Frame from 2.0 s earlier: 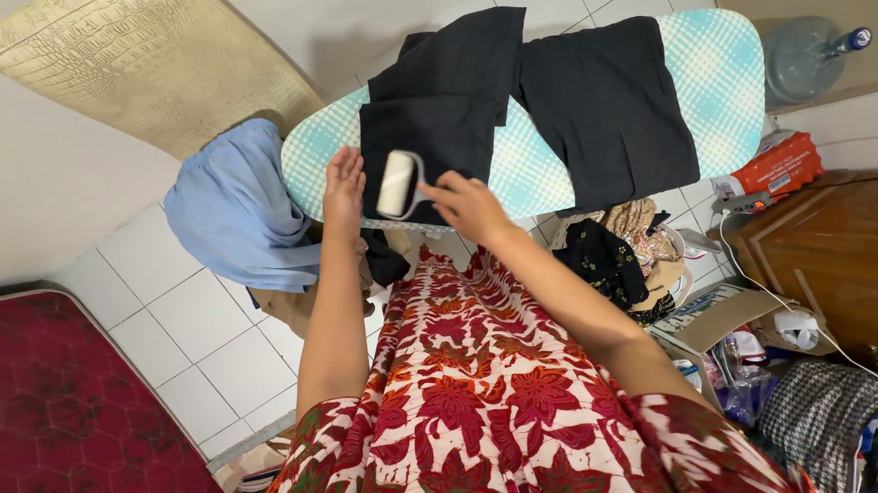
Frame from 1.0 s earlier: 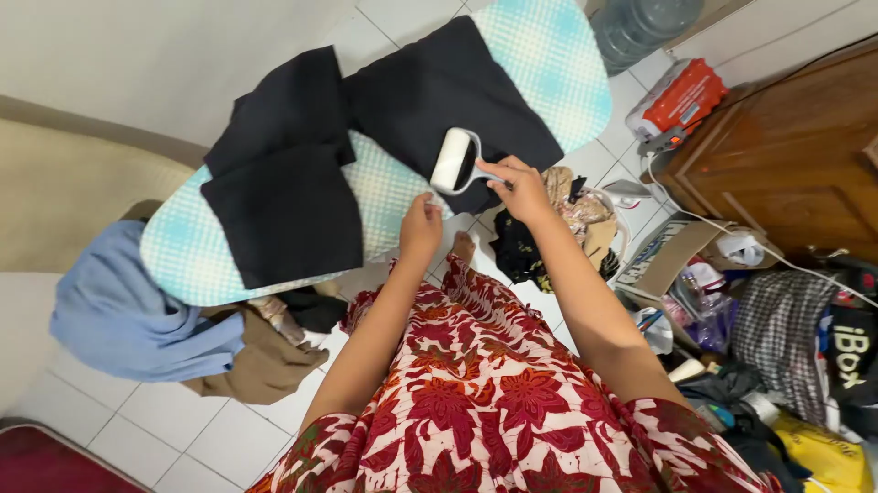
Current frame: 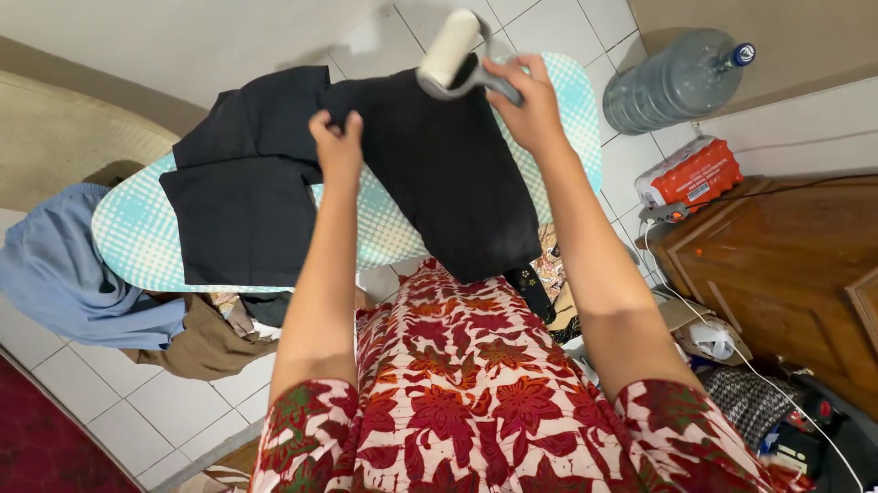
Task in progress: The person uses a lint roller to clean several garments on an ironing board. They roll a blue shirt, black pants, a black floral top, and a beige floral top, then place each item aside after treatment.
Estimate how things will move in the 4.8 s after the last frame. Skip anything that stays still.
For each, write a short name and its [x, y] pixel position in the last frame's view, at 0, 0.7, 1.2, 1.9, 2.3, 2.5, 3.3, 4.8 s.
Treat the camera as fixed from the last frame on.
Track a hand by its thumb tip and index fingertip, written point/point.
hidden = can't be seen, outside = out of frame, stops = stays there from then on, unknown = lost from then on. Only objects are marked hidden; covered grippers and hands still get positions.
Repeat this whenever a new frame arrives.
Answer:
white lint roller with gray handle: [458, 63] [411, 154] [411, 215] [414, 219] [491, 211] [474, 198] [539, 149] [541, 120]
black pants: [357, 137] [343, 140] [344, 144] [336, 135] [333, 134] [337, 132] [332, 143] outside
left hand: [356, 119]/[328, 113] [380, 179]/[378, 185] [379, 177]/[378, 186] [379, 143]/[370, 140] [393, 191]/[389, 171] [417, 218]/[419, 204] [465, 196]/[455, 187] outside
right hand: [491, 103]/[488, 67] [447, 180]/[427, 157] [455, 229]/[433, 213] [458, 226]/[436, 215] [524, 226]/[505, 209] [509, 214]/[493, 199] [541, 192]/[554, 161] outside

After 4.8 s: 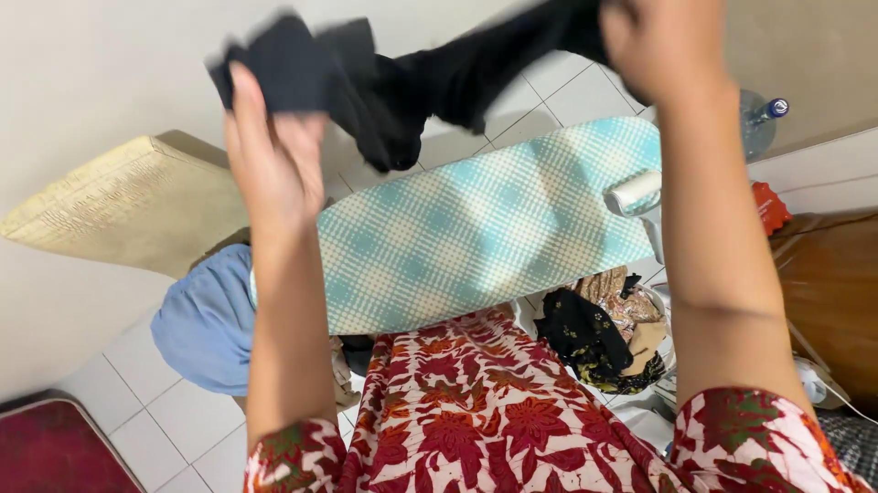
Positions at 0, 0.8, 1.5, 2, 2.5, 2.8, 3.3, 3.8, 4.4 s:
white lint roller with gray handle: [639, 201] [639, 201] [639, 201] [639, 201] [639, 201] [639, 201] [639, 201] [571, 236] [570, 231]
black pants: [418, 85] [446, 212] [453, 207] [450, 206] [437, 220] [436, 222] [432, 217] [428, 210] [429, 208]
left hand: [237, 88]/[267, 53] [369, 210]/[357, 218] [372, 254]/[368, 253] [401, 262]/[389, 244] [467, 202]/[444, 190] [461, 198]/[434, 190] [463, 266]/[446, 258] [469, 278]/[454, 269] [468, 283]/[454, 271]
right hand: [618, 28]/[608, 16] [426, 187]/[441, 179] [448, 220]/[448, 211] [556, 215]/[558, 217] [514, 138]/[524, 141] [542, 145]/[559, 142] [579, 237]/[601, 212] [607, 249]/[588, 235] [609, 244]/[585, 228]

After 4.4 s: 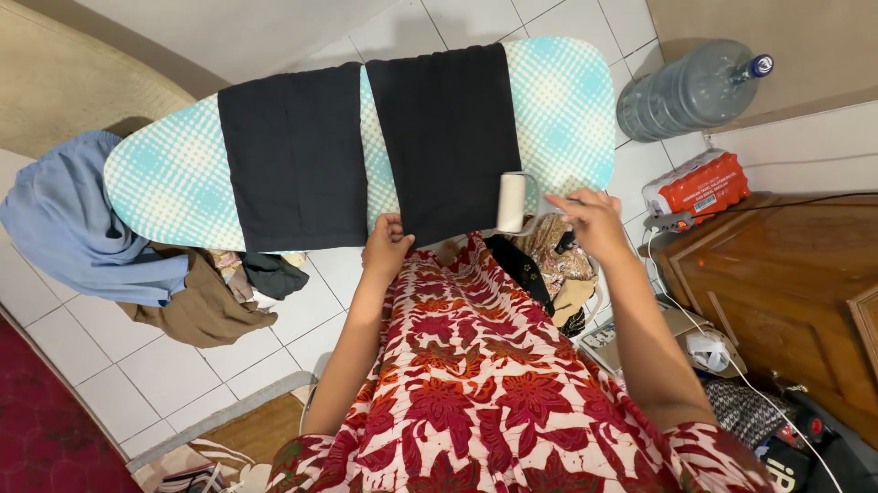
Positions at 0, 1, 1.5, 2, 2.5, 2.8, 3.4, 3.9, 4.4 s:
white lint roller with gray handle: [523, 203] [424, 120] [516, 99] [550, 148] [283, 164] [340, 183] [335, 227] [245, 167] [297, 97]
black pants: [380, 148] [392, 162] [406, 163] [406, 163] [405, 155] [413, 158] [424, 158] [425, 159] [437, 163]
left hand: [412, 237]/[400, 222] [422, 233]/[427, 211] [439, 241]/[437, 214] [436, 239]/[435, 214] [305, 239]/[273, 223] [283, 232]/[274, 232] [298, 236]/[294, 242] [306, 246]/[293, 250] [311, 252]/[299, 250]
right hand: [563, 219]/[542, 198] [468, 142]/[448, 119] [539, 138]/[539, 109] [562, 185]/[571, 155] [348, 171]/[321, 149] [407, 194]/[387, 166] [421, 226]/[392, 207] [346, 171]/[315, 152] [377, 127]/[363, 97]

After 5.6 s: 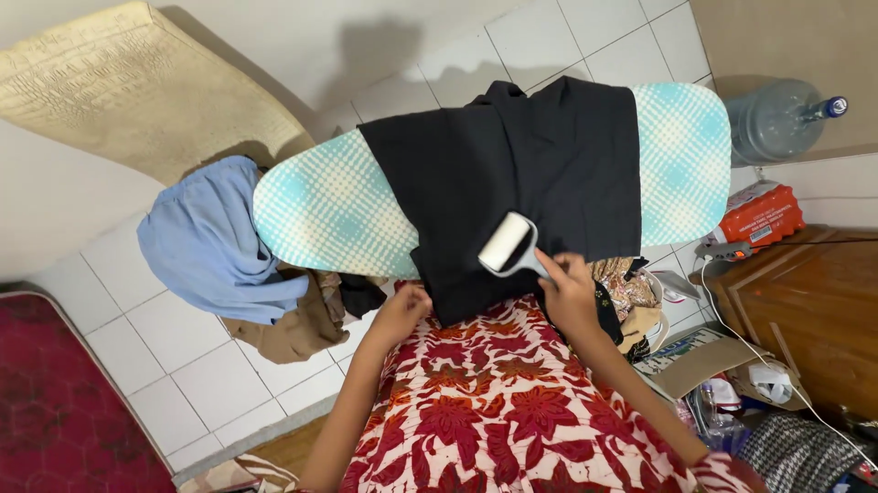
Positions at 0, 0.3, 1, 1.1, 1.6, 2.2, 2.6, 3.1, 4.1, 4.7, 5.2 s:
white lint roller with gray handle: [513, 248] [422, 196] [442, 157] [422, 137] [578, 187] [567, 162] [554, 154] [568, 228] [494, 99] [525, 98] [589, 206]
black pants: [514, 192] [516, 181] [517, 185] [518, 185] [500, 181] [467, 183] [452, 190] [459, 185] [477, 174] [466, 177] [493, 175]
left hand: [429, 300]/[424, 298] [429, 264]/[421, 269] [427, 276]/[419, 282] [427, 275]/[418, 281] [439, 240]/[432, 240] [500, 160]/[483, 139] [484, 150]/[479, 150] [492, 252]/[486, 255] [500, 257]/[495, 258] [486, 204]/[472, 200] [498, 276]/[489, 276]
right hand: [542, 279]/[536, 250] [462, 225]/[449, 198] [475, 185]/[465, 155] [461, 165]/[449, 134] [596, 227]/[606, 203] [578, 198]/[591, 175] [574, 201]/[586, 174] [594, 258]/[594, 226] [527, 125]/[524, 95] [552, 135]/[556, 106] [615, 237]/[617, 205]

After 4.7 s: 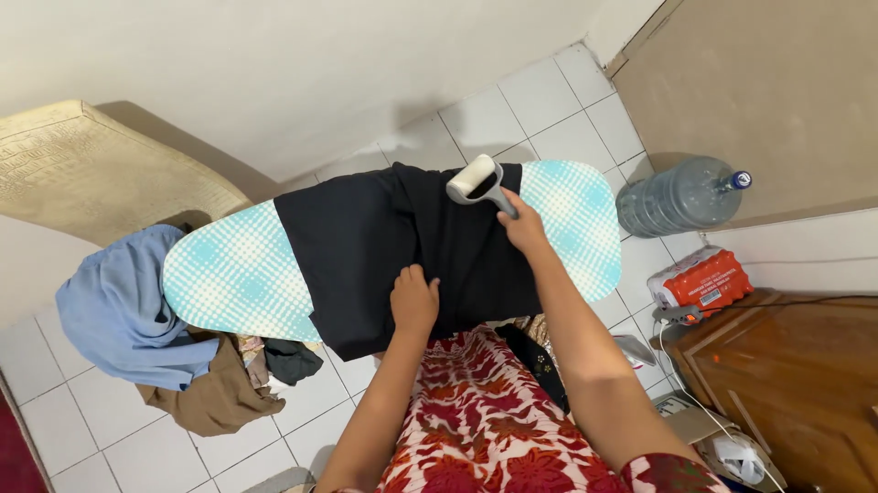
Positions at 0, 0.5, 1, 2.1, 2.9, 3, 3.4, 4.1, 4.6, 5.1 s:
white lint roller with gray handle: [477, 182] [535, 289] [472, 225] [455, 289] [551, 246] [538, 230] [568, 273] [361, 267] [593, 271] [565, 261]
black pants: [418, 253] [442, 254] [435, 254] [466, 262] [471, 268] [470, 264] [470, 255] [482, 255] [481, 255] [473, 261]
left hand: [435, 282]/[422, 277] [443, 357]/[434, 356] [445, 262]/[416, 236] [339, 338]/[335, 341] [369, 276]/[349, 273] [369, 251]/[360, 252] [338, 307]/[342, 302] [351, 295]/[341, 292] [350, 306]/[339, 302] [353, 275]/[348, 275]
right hand: [503, 218]/[506, 191] [559, 322]/[561, 290] [504, 252]/[498, 227] [491, 299]/[472, 277] [568, 279]/[574, 252] [556, 268]/[563, 242] [592, 312]/[595, 280] [406, 274]/[389, 249] [614, 299]/[613, 271] [590, 295]/[589, 263]

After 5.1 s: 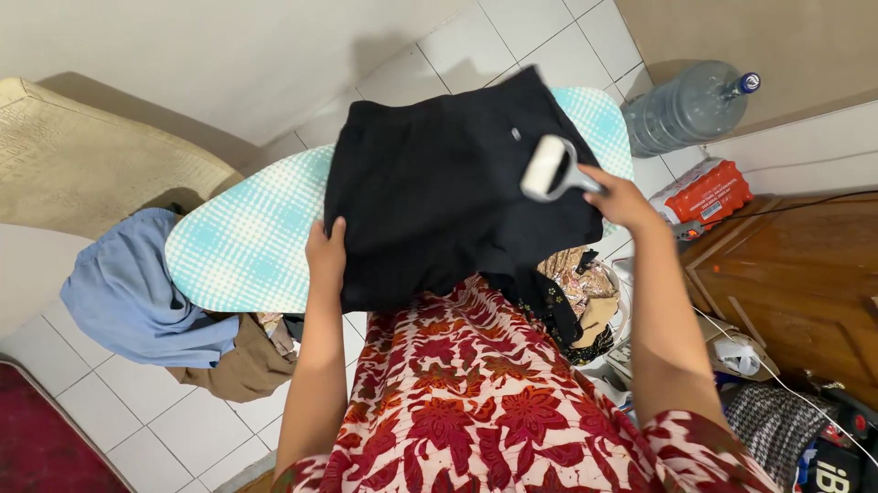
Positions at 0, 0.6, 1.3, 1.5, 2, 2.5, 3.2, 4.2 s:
white lint roller with gray handle: [553, 170] [368, 192] [547, 126] [538, 121] [632, 153] [598, 162] [571, 217] [571, 217]
black pants: [460, 185] [474, 187] [473, 192] [481, 186] [512, 185] [414, 290] [212, 440] [156, 302]
left hand: [342, 220]/[336, 222] [355, 244]/[349, 243] [376, 235]/[361, 231] [435, 231]/[401, 214] [481, 242]/[462, 227] [353, 288]/[366, 262] [174, 478]/[196, 451] [185, 434]/[192, 419]
right hand: [582, 199]/[578, 166] [416, 194]/[389, 176] [563, 162]/[561, 124] [556, 159]/[555, 121] [625, 195]/[645, 160] [552, 199]/[579, 162] [269, 437]/[238, 416] [205, 310]/[166, 284]

